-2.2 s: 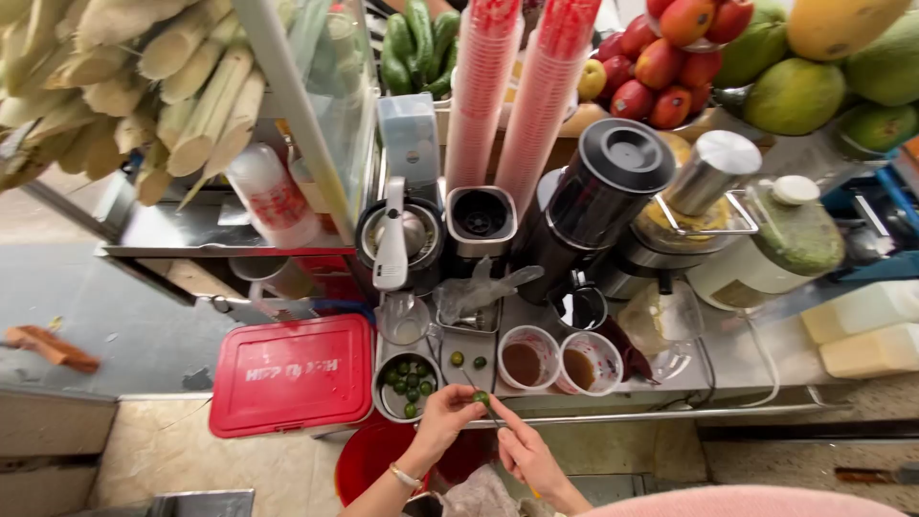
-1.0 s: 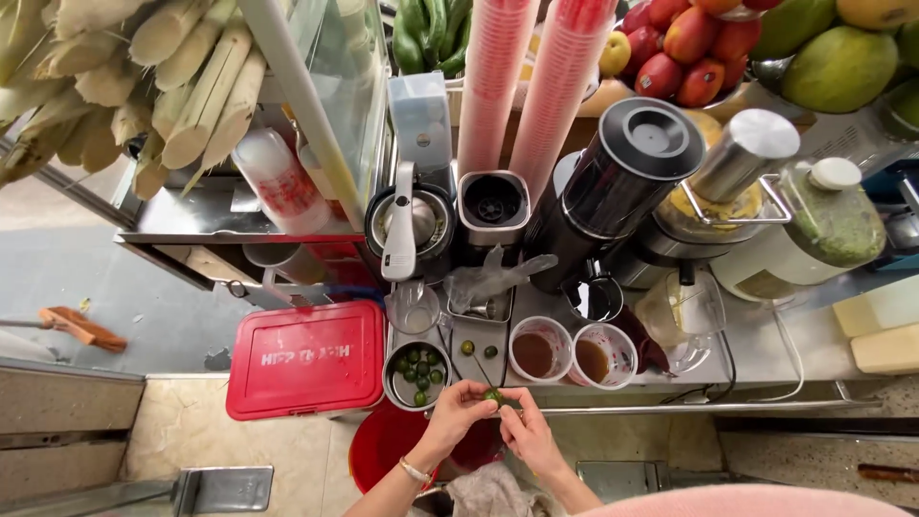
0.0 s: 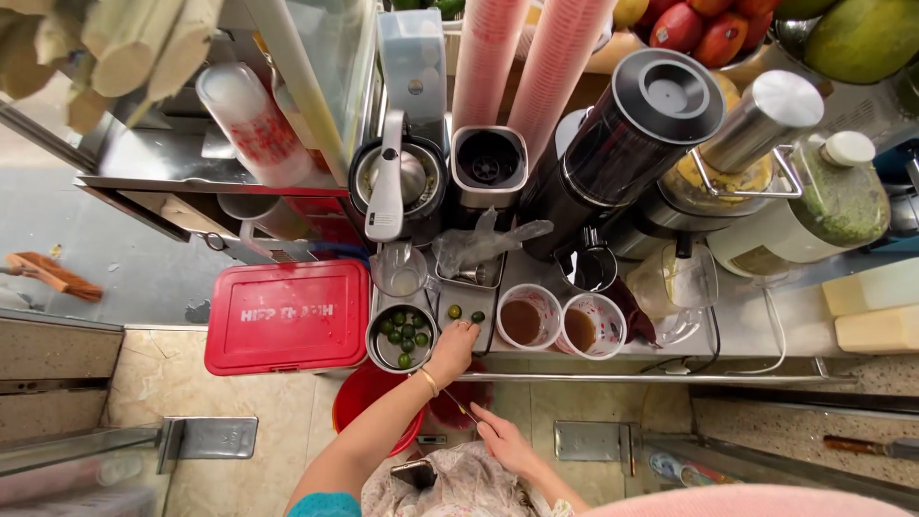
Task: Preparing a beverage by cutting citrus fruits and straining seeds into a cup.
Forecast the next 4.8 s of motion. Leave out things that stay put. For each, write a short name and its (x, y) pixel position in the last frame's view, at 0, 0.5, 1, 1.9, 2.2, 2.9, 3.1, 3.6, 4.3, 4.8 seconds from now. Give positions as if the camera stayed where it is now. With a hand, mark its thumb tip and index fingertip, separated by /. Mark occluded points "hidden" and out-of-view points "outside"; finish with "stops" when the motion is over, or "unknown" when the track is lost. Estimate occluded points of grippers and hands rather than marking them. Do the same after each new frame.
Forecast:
yellow-handled knife: (465, 411) (467, 415) (476, 418) (469, 400) (467, 392) (471, 418) (465, 417) (461, 421) (465, 391) (469, 396)
small green citrus fruit: hidden hidden hidden (463, 390) (466, 392) (459, 348) (456, 332) stops
left hand: (467, 344)/(475, 333) (446, 324)/(454, 305) (429, 355)/(430, 349) (458, 397)/(463, 382) (461, 398)/(462, 387) (462, 359)/(462, 344) (460, 346)/(466, 331) (412, 344)/(412, 333) (446, 378)/(445, 369) (448, 378)/(447, 371)
right hand: (480, 426)/(473, 403) (486, 440)/(479, 413) (492, 441)/(484, 421) (482, 424)/(477, 392) (476, 416)/(473, 390) (489, 442)/(481, 421) (480, 440)/(474, 416) (471, 437)/(468, 411) (480, 412)/(472, 387) (482, 413)/(474, 388)

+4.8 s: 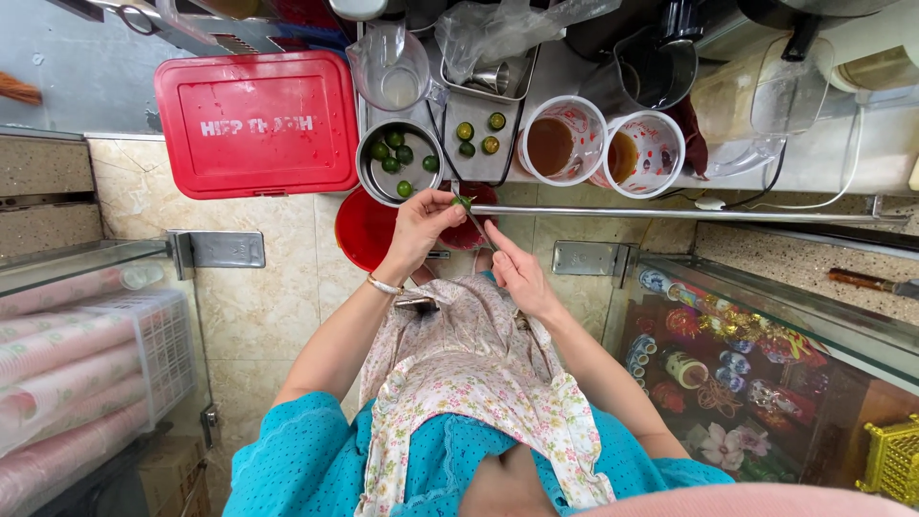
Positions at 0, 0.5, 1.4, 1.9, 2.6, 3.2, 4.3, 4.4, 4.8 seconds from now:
yellow-handled knife: (481, 230) (472, 237) (488, 238) (479, 223) (479, 221) (475, 248) (739, 147) (733, 146) (739, 164)
small green citrus fruit: (461, 203) (468, 146) (461, 129) stops
small green citrus fruit: hidden hidden (429, 171) (467, 199) (469, 213) (473, 153) (466, 112) stops
left hand: (457, 208)/(455, 199) (471, 157)/(467, 136) (423, 183)/(421, 158) (458, 207)/(462, 194) (462, 215)/(463, 206) (476, 164)/(473, 142) (428, 169)/(424, 150) (427, 170)/(419, 148) (426, 163)/(417, 138)
right hand: (496, 251)/(488, 221) (490, 255)/(481, 234) (498, 257)/(487, 228) (497, 257)/(493, 220) (494, 254)/(489, 220) (490, 264)/(480, 242) (682, 136)/(738, 139) (681, 140)/(712, 147) (698, 169)/(732, 174)

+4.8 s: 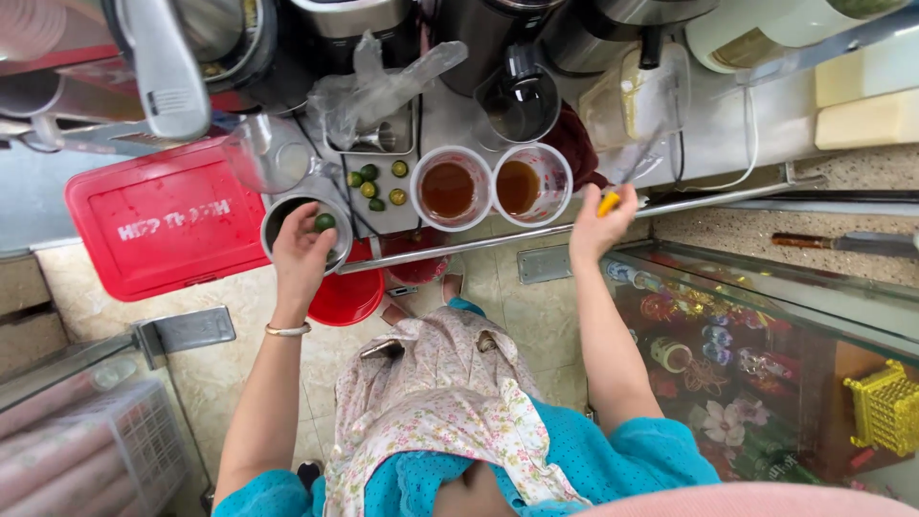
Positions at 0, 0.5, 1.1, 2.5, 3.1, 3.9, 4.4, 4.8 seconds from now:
yellow-handled knife: (629, 175) (396, 278) (387, 262) (424, 291) (396, 289) (404, 278) (396, 267) (421, 270)
small green citrus fruit: (324, 223) (365, 248) (386, 262) (371, 188) stops
small green citrus fruit: hidden hidden hidden hidden (351, 253) (359, 253) (362, 256) (374, 254)
left hand: (334, 234)/(321, 212) (364, 255)/(366, 235) (384, 266)/(381, 255) (327, 254)/(314, 237) (361, 250)/(365, 238) (365, 248)/(366, 240) (368, 252)/(369, 246) (389, 256)/(389, 246)
right hand: (594, 186)/(626, 185) (415, 302)/(412, 271) (407, 285)/(400, 257) (428, 311)/(424, 290) (416, 307)/(409, 278) (424, 295)/(416, 270) (414, 285)/(406, 259) (439, 290)/(429, 266)

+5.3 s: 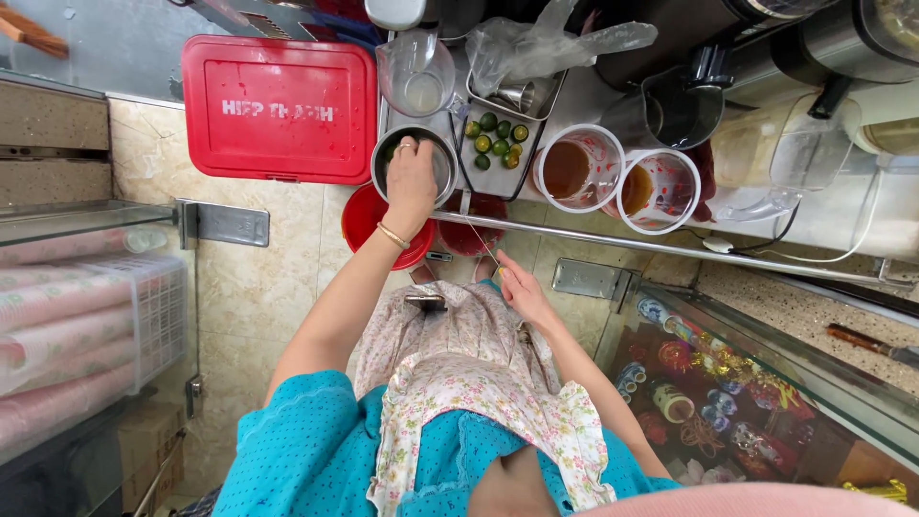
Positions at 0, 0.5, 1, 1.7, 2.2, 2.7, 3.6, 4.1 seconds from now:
yellow-handled knife: (490, 254) (497, 229) (496, 234) (492, 222) (508, 218) (481, 252) (506, 229) (496, 235)
small green citrus fruit: hidden (451, 182) (481, 197) (482, 203) (509, 221) (489, 139) hidden hidden
small green citrus fruit: hidden (392, 154) (392, 154) (392, 154) (392, 154) (392, 154) (451, 166) (477, 198)
left hand: (432, 156)/(435, 138) (451, 191)/(452, 169) (472, 199)/(478, 194) (473, 200)/(476, 197) (499, 222)/(502, 218) (495, 151)/(492, 128) (446, 173)/(447, 148) (470, 202)/(478, 189)
right hand: (505, 270)/(498, 251) (511, 258)/(509, 227) (510, 267)/(508, 236) (504, 246)/(505, 214) (515, 236)/(512, 211) (496, 271)/(489, 244) (516, 260)/(516, 227) (516, 266)/(515, 229)

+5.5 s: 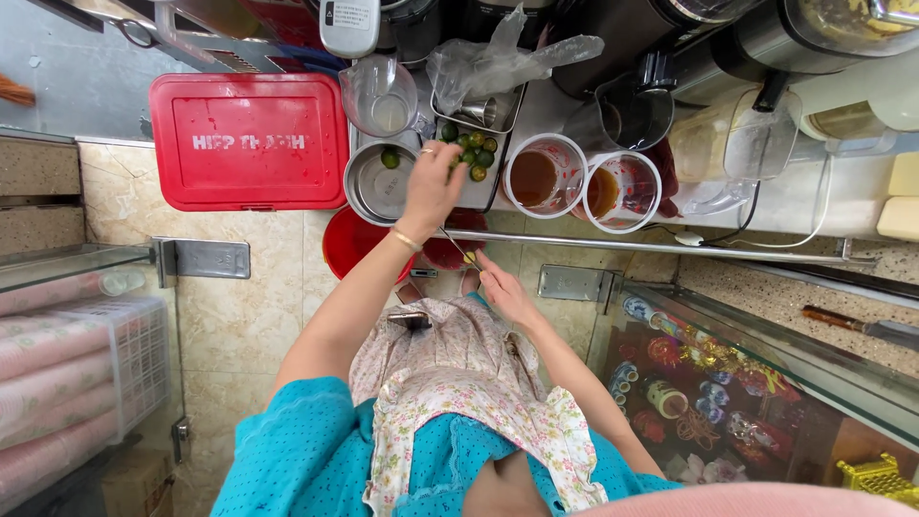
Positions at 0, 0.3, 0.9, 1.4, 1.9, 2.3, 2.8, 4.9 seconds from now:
yellow-handled knife: (459, 248) (475, 259) (500, 234) (493, 244) (477, 225) (470, 214) (495, 201) (494, 80)
round steel bowl: (382, 182) (382, 182) (382, 182) (382, 182) (382, 182) (382, 182) (382, 182) outside
small green citrus fruit: (391, 158) (421, 176) (479, 209) (472, 211) (474, 216) (470, 223) (460, 247) hidden
left hand: (462, 167)/(458, 152) (395, 168)/(392, 150) (465, 208)/(472, 191) (464, 214)/(470, 193) (463, 216)/(464, 209) (462, 222)/(465, 214) (466, 212)/(465, 211) outside
right hand: (483, 277)/(478, 255) (480, 286)/(482, 256) (513, 265)/(518, 231) (510, 277)/(510, 246) (494, 252)/(494, 221) (489, 245)/(487, 212) (502, 217)/(496, 189) (359, 303)/(359, 292)

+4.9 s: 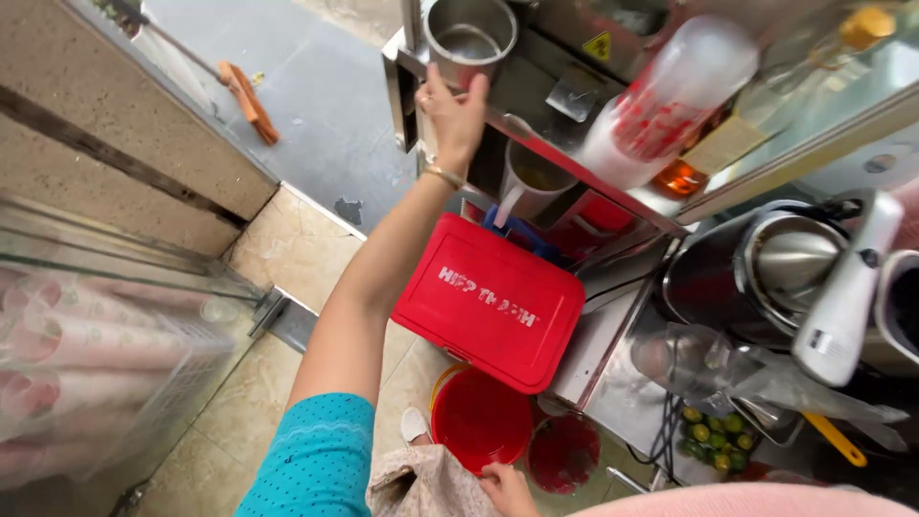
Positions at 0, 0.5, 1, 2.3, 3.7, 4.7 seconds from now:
clear plastic glove: (797, 388) hidden hidden (786, 374) outside outside
left hand: (481, 90)/(432, 72) (419, 482)/(411, 456) (417, 473)/(408, 444) (804, 397)/(856, 377) outside outside

